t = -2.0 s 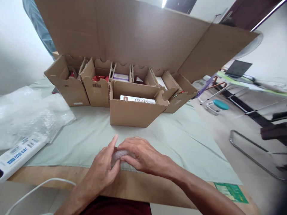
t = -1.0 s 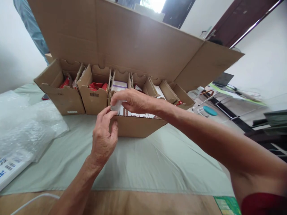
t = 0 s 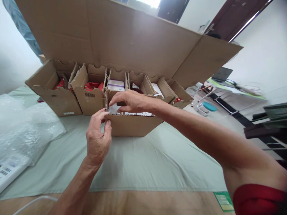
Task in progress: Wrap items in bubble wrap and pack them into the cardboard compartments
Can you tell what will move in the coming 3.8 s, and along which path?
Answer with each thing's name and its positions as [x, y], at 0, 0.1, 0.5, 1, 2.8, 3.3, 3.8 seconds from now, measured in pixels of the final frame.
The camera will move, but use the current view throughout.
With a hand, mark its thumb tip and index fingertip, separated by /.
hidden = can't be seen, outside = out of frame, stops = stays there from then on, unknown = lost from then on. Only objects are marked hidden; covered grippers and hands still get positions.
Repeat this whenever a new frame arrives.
small folded bubble wrap: [113, 109] [113, 110] [113, 111] [113, 110] [132, 130] hidden hidden
cardboard bin with Super Meal carton: [132, 121] [132, 121] [132, 121] [134, 120] [156, 145] hidden hidden
left hand: [108, 121]/[110, 113] [109, 121]/[110, 113] [110, 121]/[110, 112] [106, 118]/[106, 109] [119, 135]/[123, 125] [139, 164]/[134, 148] [139, 171]/[141, 160]
right hand: [118, 109]/[109, 108] [117, 111]/[109, 111] [115, 108]/[111, 111] [158, 126]/[159, 114] [165, 175]/[180, 133] unknown

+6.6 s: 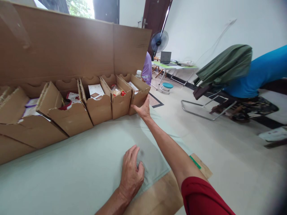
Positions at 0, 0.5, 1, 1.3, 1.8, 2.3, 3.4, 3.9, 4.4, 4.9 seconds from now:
cardboard bin with red cracker bag: [118, 97] [118, 97] [120, 109] [144, 169] [149, 175] [51, 152] [41, 143] stops
left hand: [138, 163]/[139, 148] [138, 163]/[140, 148] [124, 155]/[113, 142] [101, 177]/[86, 159] [108, 214]/[101, 184] [39, 185]/[31, 171] outside/[56, 203] outside/[50, 204] outside outside
right hand: [131, 105]/[148, 93] [137, 102]/[144, 91] [131, 113]/[127, 113] [182, 188]/[175, 186] [170, 202]/[167, 178] [90, 158]/[95, 145] [17, 206]/[24, 205] outside outside [102, 183]/[100, 175]

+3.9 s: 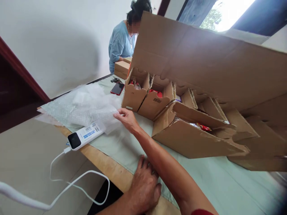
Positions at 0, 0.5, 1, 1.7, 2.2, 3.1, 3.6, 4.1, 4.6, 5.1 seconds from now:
bubble wrap sheet: [108, 119] [175, 175] [179, 190] outside outside [166, 192] [164, 187] [168, 189] [167, 185] [168, 185]
left hand: [161, 186]/[163, 168] [147, 177]/[153, 172] [156, 180]/[149, 172] [162, 200]/[162, 201] [144, 209]/[154, 185] unknown
right hand: [113, 115]/[116, 117] [208, 200]/[201, 199] [198, 199]/[196, 190] outside outside [180, 214]/[180, 197] [168, 183]/[170, 169] [179, 183]/[181, 169] [179, 184]/[179, 170] [184, 201]/[184, 183]

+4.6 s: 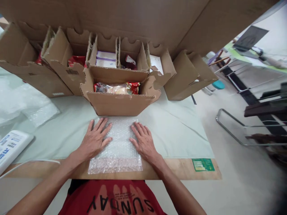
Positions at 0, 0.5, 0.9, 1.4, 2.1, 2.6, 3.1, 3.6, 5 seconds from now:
bubble wrap sheet: [117, 145] [117, 145] [118, 143] [116, 145] [120, 141] [119, 137] [121, 134] [119, 135] [117, 143]
left hand: [110, 136]/[111, 124] [107, 146]/[110, 134] [105, 165]/[110, 149] [96, 168]/[104, 149] [86, 163]/[102, 143] [98, 149]/[99, 144] [101, 138]/[99, 142] [101, 137]/[96, 126] [111, 160]/[113, 153]
right hand: [129, 138]/[130, 126] [132, 147]/[133, 135] [141, 165]/[137, 154] [142, 155]/[135, 153] [144, 146]/[140, 146] [145, 142]/[143, 139] [139, 135]/[138, 134] [137, 131]/[140, 124] [130, 164]/[132, 144]

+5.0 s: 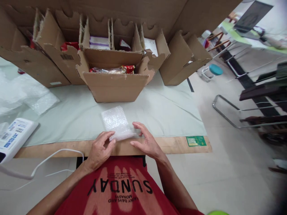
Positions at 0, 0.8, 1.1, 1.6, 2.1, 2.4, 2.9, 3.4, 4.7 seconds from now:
bubble wrap sheet: [117, 124] [118, 122] [121, 127] [121, 129] [122, 129] [135, 114] [143, 60] [128, 81] [132, 81]
left hand: [113, 139]/[115, 133] [110, 133]/[110, 126] [112, 135]/[112, 126] [114, 124]/[112, 119] [116, 131]/[118, 116] [122, 116]/[121, 94] [110, 93]/[117, 89] [110, 92]/[116, 88] [108, 89]/[99, 79]
right hand: [131, 140]/[131, 125] [126, 139]/[117, 135] [124, 134]/[118, 128] [123, 128]/[123, 119] [125, 138]/[125, 117] [136, 118]/[135, 111] [147, 60]/[139, 56] [135, 75]/[132, 79] [142, 91]/[142, 85]

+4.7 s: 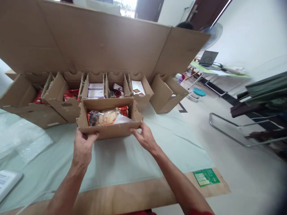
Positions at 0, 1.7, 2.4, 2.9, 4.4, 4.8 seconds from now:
cardboard bin with red cracker bag: [109, 119] [107, 148] [135, 143] hidden [158, 101] [157, 93]
bubble wrap sheet: [122, 119] [125, 147] [148, 138] hidden [155, 93] [155, 90]
left hand: [99, 130]/[92, 121] [92, 165]/[88, 159] [119, 185]/[109, 156] [135, 173]/[128, 152] [150, 151]/[149, 136] [136, 169]/[142, 159]
right hand: [132, 128]/[132, 122] [146, 87]/[140, 92] [164, 136]/[155, 126] unknown

